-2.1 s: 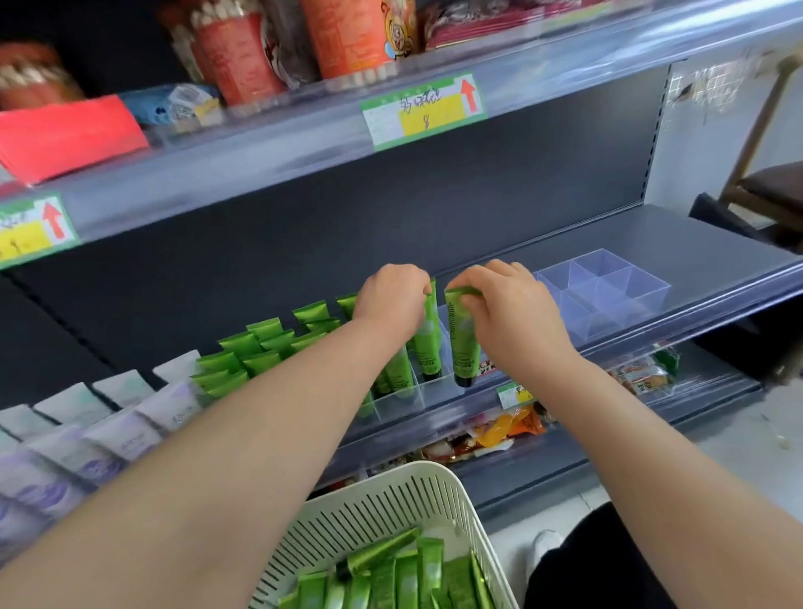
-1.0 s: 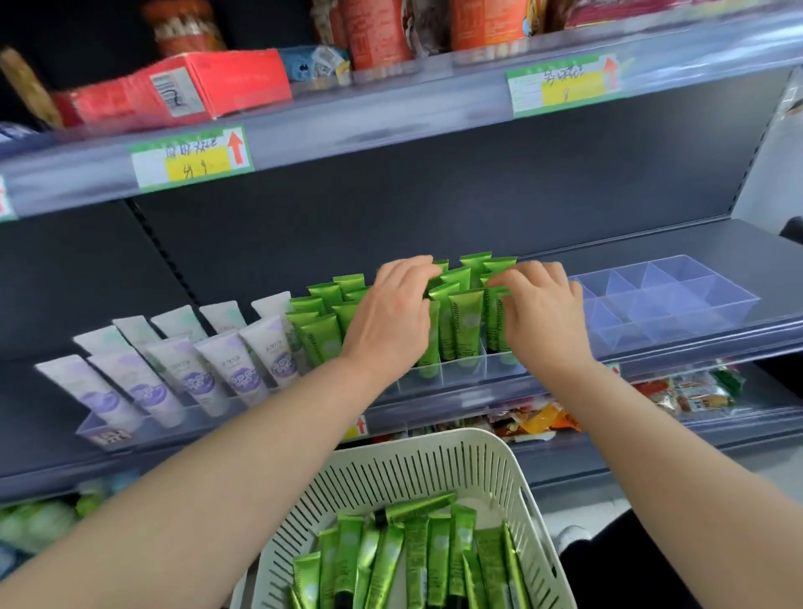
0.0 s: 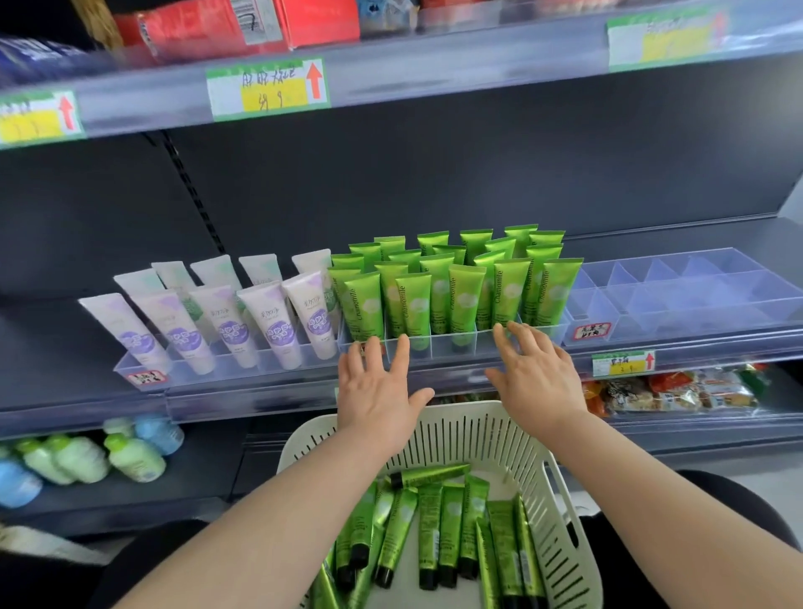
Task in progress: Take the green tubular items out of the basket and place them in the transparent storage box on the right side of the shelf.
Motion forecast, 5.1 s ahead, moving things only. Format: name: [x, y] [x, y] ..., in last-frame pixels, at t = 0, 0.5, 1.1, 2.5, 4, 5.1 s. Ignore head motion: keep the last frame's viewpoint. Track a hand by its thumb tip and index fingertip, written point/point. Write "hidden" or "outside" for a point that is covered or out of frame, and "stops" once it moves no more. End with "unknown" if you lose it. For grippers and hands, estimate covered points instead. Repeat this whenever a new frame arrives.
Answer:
clear divided box full of green tubes: [452, 340] [451, 320] [446, 293] [442, 280] stops
clear divided storage box: [678, 296] [678, 296] [678, 296] [661, 300] [456, 321] [456, 321]
green tube with black cap: [488, 563] [488, 563] [488, 563] [488, 563] [488, 563] [492, 595]
left hand: [431, 381]/[401, 329] [435, 354]/[403, 306] [434, 322]/[402, 281] [435, 327]/[421, 283] [413, 412]/[428, 381] [386, 529]/[403, 498]
right hand: [487, 364]/[499, 320] [476, 339]/[492, 297] [467, 308]/[486, 272] [526, 328]/[551, 298] [486, 399]/[463, 372] [475, 525]/[481, 513]

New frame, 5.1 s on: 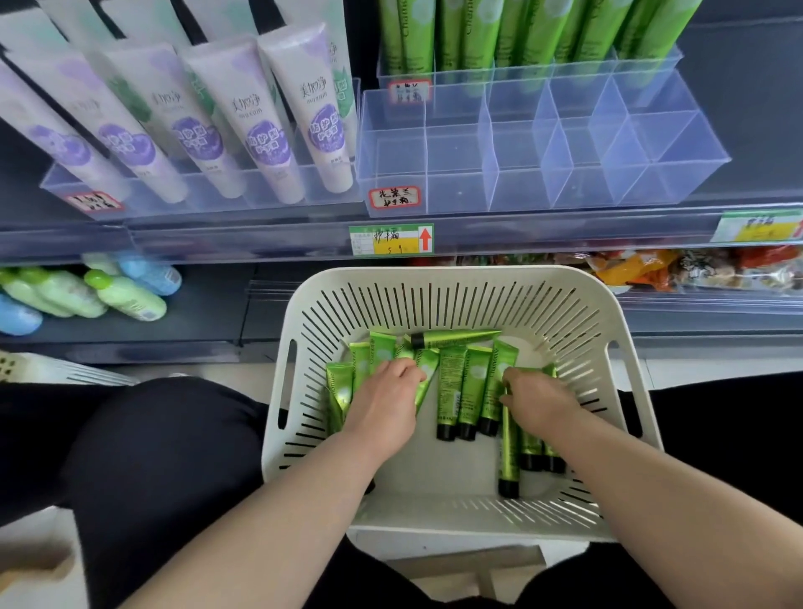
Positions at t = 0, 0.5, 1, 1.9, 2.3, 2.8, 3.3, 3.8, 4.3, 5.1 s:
green tube with black cap: [508, 450] [497, 407] [493, 440] [523, 403] [515, 382] [627, 238] [779, 63] [779, 29] [736, 8] [694, 50]
green tube with black cap: [449, 392] [449, 392] [449, 392] [453, 390] [456, 389] [537, 223] outside [667, 43] [655, 39] [655, 39]
left hand: [407, 390]/[427, 362] [400, 386]/[421, 358] [399, 388]/[415, 362] [462, 427]/[468, 397] [467, 369]/[462, 350] [544, 165]/[552, 152] outside outside outside [572, 96]/[590, 73]
right hand: [502, 392]/[509, 380] [503, 376]/[493, 356] [531, 399]/[493, 382] [531, 354]/[512, 350] [518, 345]/[506, 341] [711, 161]/[667, 152] outside outside outside [716, 47]/[689, 19]

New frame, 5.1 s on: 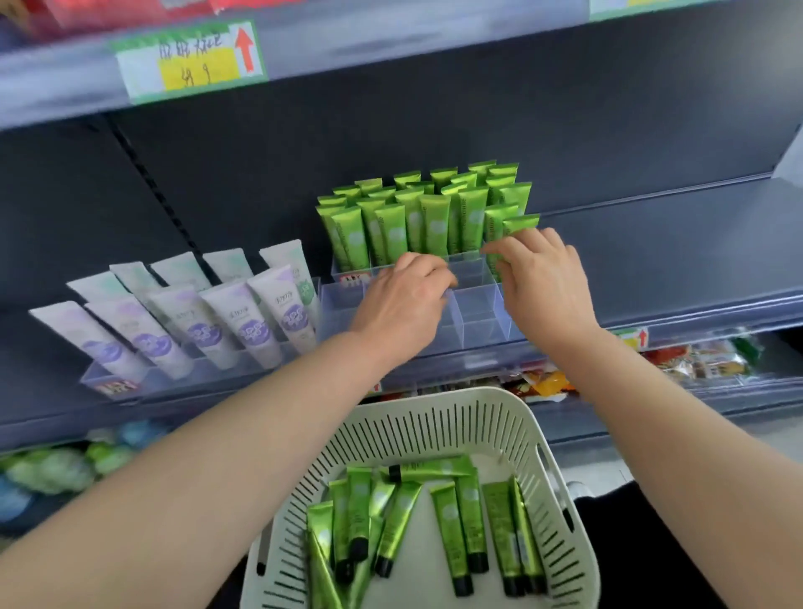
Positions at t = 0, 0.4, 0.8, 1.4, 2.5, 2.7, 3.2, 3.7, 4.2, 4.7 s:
green tube with black cap: [470, 517] [470, 517] [470, 517] [469, 567] [466, 476] [463, 476] [470, 466] [502, 331] [525, 267] [517, 261]
green tube with black cap: [450, 537] [450, 537] [450, 537] [450, 537] [449, 565] [450, 579] [434, 505] [437, 325] [455, 246] [459, 252]
left hand: [441, 291]/[450, 276] [402, 415]/[414, 397] [396, 499]/[401, 475] [401, 532]/[408, 512] [421, 518]/[431, 508] [429, 532]/[426, 518] [411, 468]/[421, 468] [403, 278]/[418, 273] [446, 194]/[453, 192] [455, 218]/[459, 196]
right hand: [509, 261]/[493, 248] [461, 433]/[438, 418] [478, 518]/[448, 492] [476, 534]/[445, 492] [473, 467]/[456, 474] [465, 462]/[445, 464] [471, 444]/[450, 438] [518, 291]/[493, 277] [546, 227]/[522, 212] [535, 213]/[512, 199]

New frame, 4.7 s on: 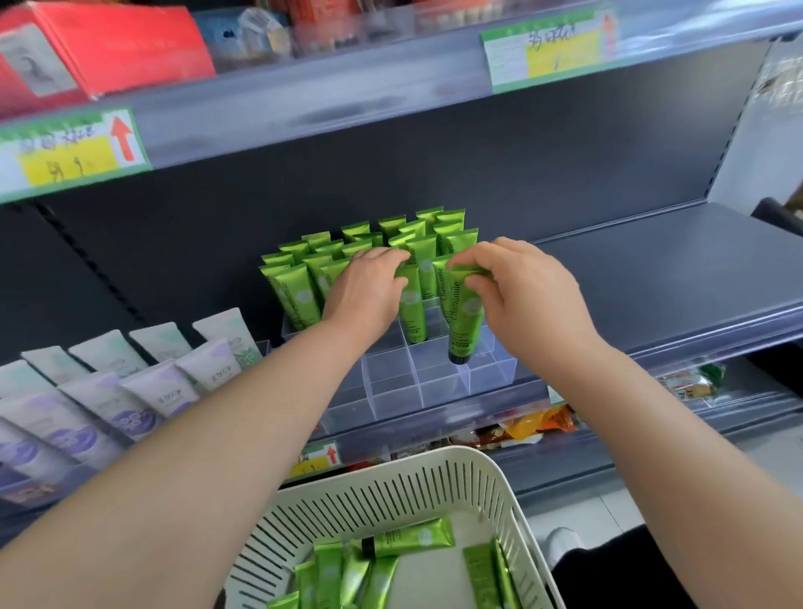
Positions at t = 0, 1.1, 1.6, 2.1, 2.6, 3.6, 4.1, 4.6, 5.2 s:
green tube with black cap: [465, 316] [427, 308] [427, 327] stops
green tube with black cap: [506, 575] [506, 575] [506, 575] [506, 575] [506, 575] outside [433, 604] [466, 589] [470, 599]
green tube with black cap: [482, 575] [482, 575] [482, 575] [482, 575] outside outside outside outside outside
left hand: [401, 272]/[404, 248] [360, 354]/[373, 330] [375, 453]/[387, 426] [383, 590]/[401, 555] [376, 604]/[394, 566] outside/[393, 584] [376, 608]/[403, 567] [400, 595]/[416, 589] outside
right hand: [475, 271]/[450, 257] [432, 277]/[410, 260] [431, 427]/[407, 407] [481, 583]/[468, 554] outside/[419, 576] [471, 593]/[451, 571] [446, 566]/[427, 557] [458, 556]/[437, 555] [457, 567]/[438, 566]

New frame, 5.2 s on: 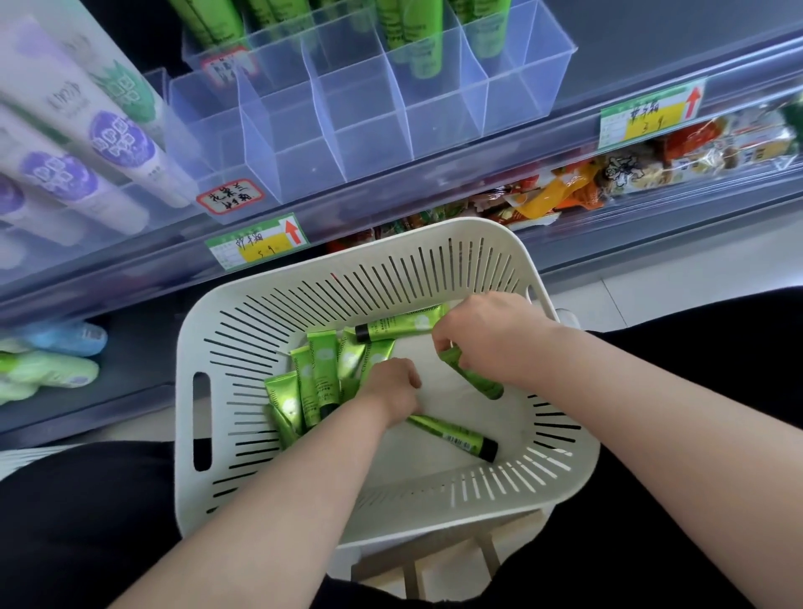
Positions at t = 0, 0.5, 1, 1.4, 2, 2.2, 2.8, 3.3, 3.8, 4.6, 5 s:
green tube with black cap: [473, 373] [474, 361] [476, 358] [468, 364] [401, 192] outside outside outside [337, 3] [333, 26] [333, 26]
green tube with black cap: [449, 433] [444, 419] [438, 416] [429, 398] [337, 221] [259, 12] [316, 0] [312, 16] stops
left hand: [416, 402]/[418, 385] [408, 383]/[410, 349] [422, 381]/[419, 353] [412, 363]/[414, 349] [283, 162]/[303, 133] outside outside [246, 29]/outside [225, 75]/[227, 13] [275, 309]/[292, 271] [326, 371]/[335, 338]
right hand: [455, 344]/[433, 344] [465, 334]/[443, 341] [472, 330]/[448, 335] [463, 327]/[444, 324] [419, 121]/[385, 93] outside outside outside outside [371, 273]/[339, 251] [431, 335]/[409, 317]

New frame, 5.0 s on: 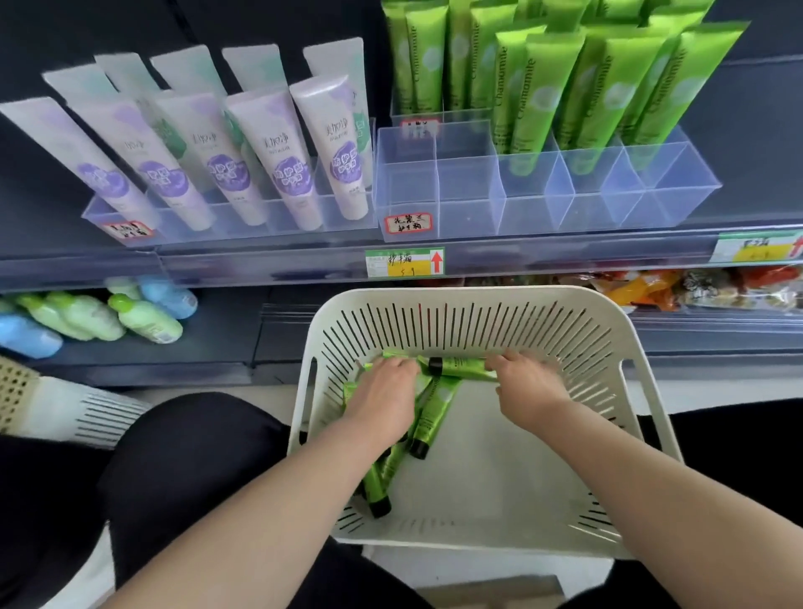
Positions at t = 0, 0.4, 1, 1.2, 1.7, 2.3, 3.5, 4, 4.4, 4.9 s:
green tube with black cap: [464, 368] [478, 369] [499, 457] [496, 451] [515, 434] [519, 420] [588, 117] [583, 101] [534, 75] [472, 98]
green tube with black cap: [433, 414] [433, 414] [433, 414] [433, 414] [443, 445] [474, 424] [493, 60] [465, 92] [463, 85] [442, 87]
left hand: [409, 389]/[423, 362] [419, 383]/[428, 364] [427, 392]/[442, 369] [428, 400]/[444, 375] [437, 413]/[450, 391] [461, 416]/[459, 409] outside [448, 36]/[464, 31] [429, 49]/[460, 7] [403, 127]/[433, 99]
right hand: [509, 384]/[489, 362] [469, 389]/[454, 349] [512, 410]/[494, 391] [512, 421]/[530, 389] [508, 406]/[494, 399] [524, 400]/[505, 399] outside outside outside [496, 23]/[458, 14]

